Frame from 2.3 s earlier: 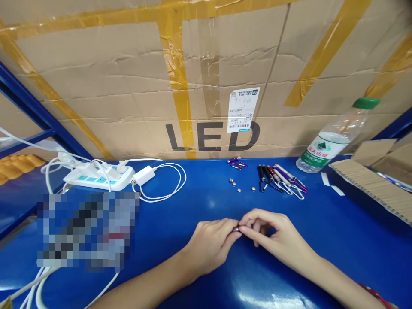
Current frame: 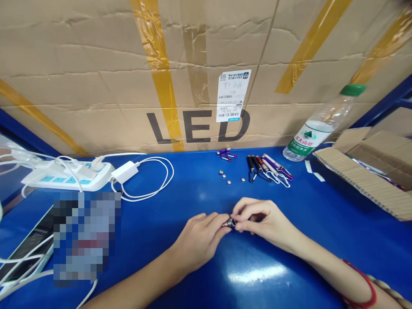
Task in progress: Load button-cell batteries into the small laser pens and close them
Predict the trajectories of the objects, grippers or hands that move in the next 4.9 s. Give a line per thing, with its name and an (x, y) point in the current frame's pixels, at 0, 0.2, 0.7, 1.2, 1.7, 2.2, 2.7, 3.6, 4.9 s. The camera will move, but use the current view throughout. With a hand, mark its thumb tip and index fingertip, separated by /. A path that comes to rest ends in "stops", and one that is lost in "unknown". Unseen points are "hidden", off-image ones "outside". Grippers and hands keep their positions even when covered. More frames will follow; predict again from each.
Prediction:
red laser pen body: (227, 223) (227, 224) (224, 225) (224, 220) (221, 218) (220, 220) (220, 218) (224, 222) (215, 210)
small dark metal end cap: (232, 223) (232, 223) (229, 224) (229, 219) (229, 217) (226, 218) (226, 215) (229, 220) (218, 207)
left hand: (228, 227)/(231, 224) (227, 228)/(230, 224) (225, 224)/(228, 223) (226, 223)/(228, 217) (224, 222)/(225, 214) (222, 222)/(224, 219) (223, 220)/(225, 215) (227, 225)/(226, 221) (214, 212)/(217, 211)
right hand: (233, 227)/(237, 230) (231, 226)/(236, 232) (225, 230)/(236, 234) (228, 224)/(237, 227) (231, 222)/(224, 218) (228, 221)/(221, 215) (231, 219)/(220, 209) (234, 225)/(228, 223) (221, 209)/(215, 205)

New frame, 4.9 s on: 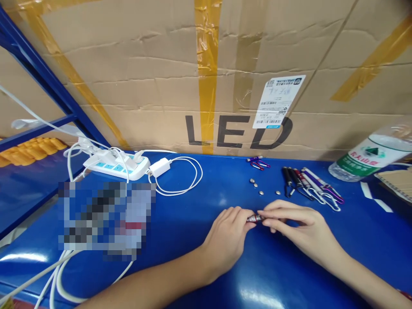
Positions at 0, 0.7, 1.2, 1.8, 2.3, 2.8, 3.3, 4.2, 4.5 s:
red laser pen body: (251, 219) (259, 230) (258, 230) (258, 229) (262, 234) (258, 224) stops
small dark metal end cap: (258, 217) (267, 230) (264, 230) (263, 229) (268, 235) (264, 224) (265, 222) (267, 227) (266, 226)
left hand: (251, 221)/(252, 220) (260, 231)/(260, 234) (259, 234)/(261, 227) (258, 231)/(261, 228) (262, 238)/(268, 231) (257, 226)/(264, 225) stops
right hand: (261, 220)/(254, 214) (267, 232)/(270, 242) (259, 232)/(271, 239) (260, 234)/(273, 238) (265, 247)/(275, 239) (262, 227)/(267, 223) (275, 226)/(270, 228) (271, 233)/(279, 242) (266, 233)/(273, 233)

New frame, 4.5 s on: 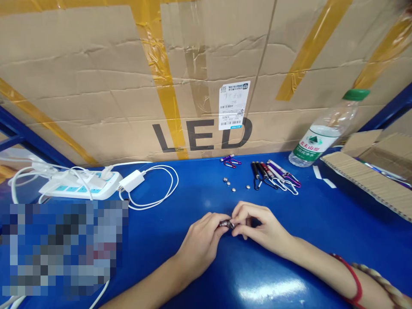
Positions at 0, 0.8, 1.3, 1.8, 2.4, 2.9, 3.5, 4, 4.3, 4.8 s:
left hand: (224, 225)/(231, 224) (226, 226)/(230, 224) (225, 225)/(229, 225) (224, 226)/(228, 223) (224, 226)/(227, 224) (224, 228)/(227, 223) (221, 223)/(226, 225) (223, 227)/(229, 230) stops
right hand: (230, 230)/(237, 229) (232, 225)/(232, 221) (231, 224)/(232, 220) (231, 222)/(236, 226) (230, 222)/(236, 227) (230, 223)/(236, 227) (231, 225)/(239, 228) (233, 223)/(235, 232) (233, 226)/(237, 237) (227, 236)/(241, 240)

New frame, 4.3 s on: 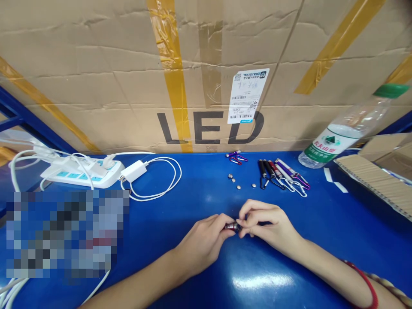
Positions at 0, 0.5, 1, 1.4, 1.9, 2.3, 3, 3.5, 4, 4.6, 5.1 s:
red laser pen body: (230, 226) (230, 230) (226, 225) (226, 225) (229, 228) (230, 228) (230, 230) (231, 228) (236, 234) stops
small dark metal end cap: (238, 227) (237, 230) (233, 224) (239, 197) (242, 186) hidden hidden hidden hidden (246, 188) (246, 188)
small dark metal end cap: (230, 176) (230, 176) (230, 176) (230, 176) (230, 176) (230, 176) (231, 184) (235, 200) (235, 207) (231, 210) (230, 210)
left hand: (230, 228)/(234, 231) (231, 231)/(234, 232) (230, 226)/(230, 223) (230, 226)/(231, 221) (232, 231)/(233, 226) (233, 235)/(231, 230) (233, 235)/(231, 228) (234, 233)/(232, 228) (240, 243)/(235, 233) stops
right hand: (239, 226)/(242, 237) (232, 235)/(246, 240) (231, 221)/(246, 230) (240, 198)/(242, 199) (243, 188)/(240, 185) (229, 201)/(225, 180) (232, 201)/(226, 187) (237, 202)/(234, 205) (235, 211)/(236, 213) (233, 221)/(228, 213) (234, 226)/(227, 214)

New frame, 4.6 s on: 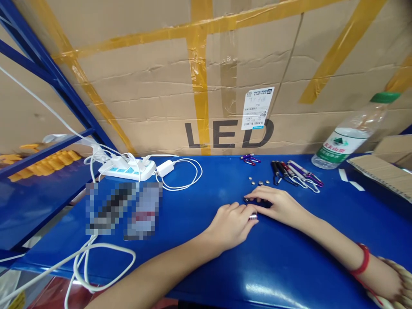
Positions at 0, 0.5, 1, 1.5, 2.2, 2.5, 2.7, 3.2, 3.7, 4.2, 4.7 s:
red laser pen body: (252, 216) (252, 217) (247, 211) (248, 214) (249, 214) (247, 212) (244, 210) (244, 204) (243, 203) (245, 206) (244, 206)
small dark metal end cap: (247, 201) (247, 201) hidden hidden hidden (256, 213) (255, 212) (256, 213) (256, 214) (256, 208) (258, 200)
left hand: (255, 221)/(251, 216) (255, 220)/(251, 217) (252, 212)/(250, 210) (253, 212)/(252, 211) (254, 214)/(253, 212) (253, 212)/(251, 209) (251, 210)/(249, 208) stops
right hand: (249, 203)/(245, 199) (250, 208)/(244, 199) (254, 208)/(245, 197) (252, 209)/(243, 198) (253, 211)/(251, 213) (254, 212)/(252, 213) (253, 214)/(246, 207) (255, 209)/(247, 208) (253, 213)/(249, 209) (254, 208)/(250, 202) (255, 200)/(252, 194)

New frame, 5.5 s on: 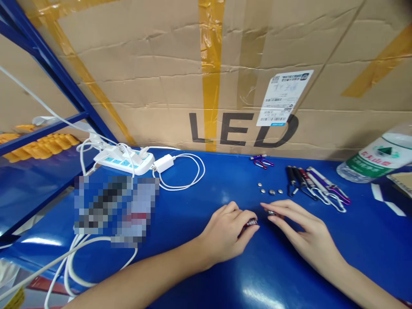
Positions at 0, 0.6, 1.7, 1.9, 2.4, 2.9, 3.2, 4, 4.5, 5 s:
red laser pen body: (250, 223) (256, 226) (259, 225) (259, 223) (261, 229) (263, 235) (263, 234) (262, 229) (259, 230) (251, 224)
small dark metal end cap: (271, 213) (268, 225) (270, 227) (267, 225) (271, 228) (269, 235) (269, 234) (268, 229) (267, 230) (257, 224)
left hand: (257, 227)/(255, 222) (263, 232)/(262, 224) (260, 226)/(264, 224) (258, 224)/(262, 223) (259, 231)/(263, 229) (261, 237)/(268, 232) (260, 234)/(267, 230) (260, 233)/(264, 228) (258, 233)/(257, 229) (255, 229)/(251, 224)
right hand: (270, 216)/(262, 208) (271, 229)/(267, 226) (277, 232)/(270, 231) (277, 231)/(268, 230) (279, 230)/(277, 236) (273, 233)/(274, 244) (268, 236)/(276, 244) (267, 234)/(270, 232) (264, 233)/(262, 228) (258, 224)/(257, 224)

